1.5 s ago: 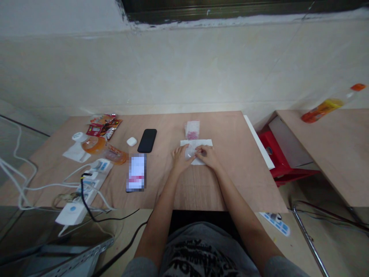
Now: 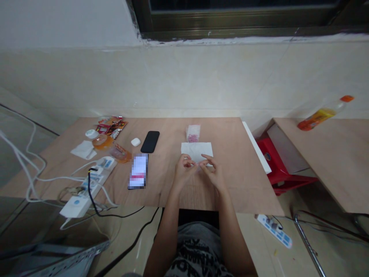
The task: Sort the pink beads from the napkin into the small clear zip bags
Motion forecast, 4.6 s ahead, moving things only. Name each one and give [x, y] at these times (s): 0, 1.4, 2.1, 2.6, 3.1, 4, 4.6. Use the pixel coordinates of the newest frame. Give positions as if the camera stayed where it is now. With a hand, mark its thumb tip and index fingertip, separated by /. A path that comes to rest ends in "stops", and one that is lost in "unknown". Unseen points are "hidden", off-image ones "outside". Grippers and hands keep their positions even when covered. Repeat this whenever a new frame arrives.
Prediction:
left hand: [198, 164]/[192, 162] [196, 166]/[191, 160] [198, 166]/[190, 158] [197, 166]/[190, 158] [199, 165]/[191, 158] [199, 164]/[190, 156] [196, 162]/[190, 153]
right hand: [200, 164]/[200, 156] [206, 162]/[207, 154] [202, 164]/[203, 156] [201, 164]/[203, 157] [200, 165]/[201, 157] [202, 163]/[204, 157] [206, 161]/[208, 156]

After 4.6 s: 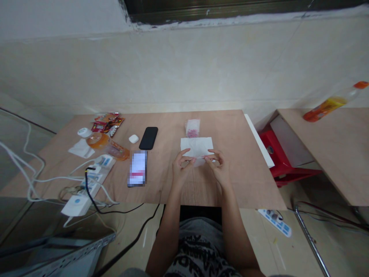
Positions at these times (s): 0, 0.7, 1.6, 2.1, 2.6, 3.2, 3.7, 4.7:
small clear zip bag: [198, 159] [200, 159] [193, 127] stops
left hand: [196, 159]/[189, 149] [198, 158]/[198, 159] [189, 121]/[189, 120] [178, 142]/[178, 146] [176, 149]/[174, 155] stops
right hand: [206, 157]/[208, 152] [209, 156]/[212, 147] [211, 155]/[210, 153] [211, 156]/[211, 154] [211, 156]/[211, 154] [217, 154]/[217, 163] stops

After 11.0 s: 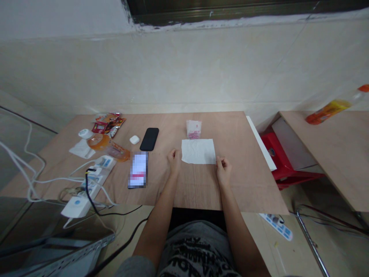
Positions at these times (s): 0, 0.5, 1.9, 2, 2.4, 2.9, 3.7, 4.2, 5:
small clear zip bag: [194, 130] [194, 130] [195, 158] [194, 158] [195, 159] [195, 159] [199, 159] [200, 160] [198, 164]
bunch of pink beads: hidden hidden [198, 160] [197, 160] hidden hidden [202, 162] [203, 166] [202, 169]
left hand: [178, 152]/[175, 157] [180, 149]/[178, 157] [188, 154]/[183, 155] [188, 156]/[183, 156] [201, 163]/[200, 160] [198, 162]/[199, 166] [197, 160]/[199, 163] [195, 163]/[200, 161] [196, 167]/[199, 163]
right hand: [218, 157]/[218, 165] [217, 157]/[217, 165] [201, 162]/[199, 166] [200, 164]/[199, 168] [200, 165]/[201, 170] [198, 168]/[199, 172] [204, 159]/[201, 158] [204, 157]/[204, 163] [203, 155]/[203, 165]

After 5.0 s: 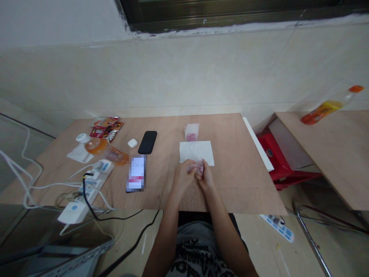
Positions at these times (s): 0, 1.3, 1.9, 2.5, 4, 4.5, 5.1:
small clear zip bag: [196, 166] [170, 158] [171, 153] hidden hidden [168, 161] [168, 161]
small clear zip bag: [192, 132] [192, 132] [192, 132] [192, 132] [188, 145] [192, 159] [193, 160]
bunch of pink beads: [199, 171] [193, 149] [193, 149] hidden hidden [199, 152] [199, 152]
bunch of pink beads: hidden [191, 137] [191, 137] [194, 138] [189, 142] [191, 162] [193, 162]
left hand: [194, 170]/[197, 165] [177, 163]/[167, 155] [182, 152]/[178, 144] [196, 142]/[194, 137] [181, 148]/[178, 147] [193, 160]/[192, 160] [192, 160]/[194, 163]
right hand: [201, 157]/[201, 167] [192, 149]/[194, 151] [192, 149]/[194, 150] [192, 149]/[194, 147] [201, 145]/[194, 151] [195, 163]/[196, 165] [194, 162]/[195, 167]

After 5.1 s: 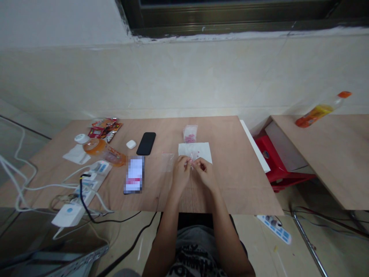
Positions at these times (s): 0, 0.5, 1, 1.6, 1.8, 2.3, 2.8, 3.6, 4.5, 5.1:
small clear zip bag: [192, 161] [192, 161] [195, 162] [192, 160] [192, 161] [191, 163] [189, 162] [167, 153] [167, 161] [170, 155]
bunch of pink beads: [192, 163] hidden hidden [195, 164] [199, 165] [199, 166] [196, 170] [200, 150] stops
left hand: [191, 160]/[193, 163] [189, 161]/[193, 164] [193, 163]/[195, 166] [188, 163]/[185, 160] [188, 163]/[186, 159] [185, 163]/[188, 157] [183, 162]/[185, 156] [162, 161]/[160, 157] [166, 169]/[161, 169] [173, 158]/[171, 151]
right hand: [193, 163]/[194, 168] [193, 162]/[193, 166] [200, 162]/[195, 163] [200, 158]/[198, 161] [200, 157]/[195, 156] [198, 158]/[195, 160] [195, 159]/[196, 165] [197, 146]/[198, 152] stops

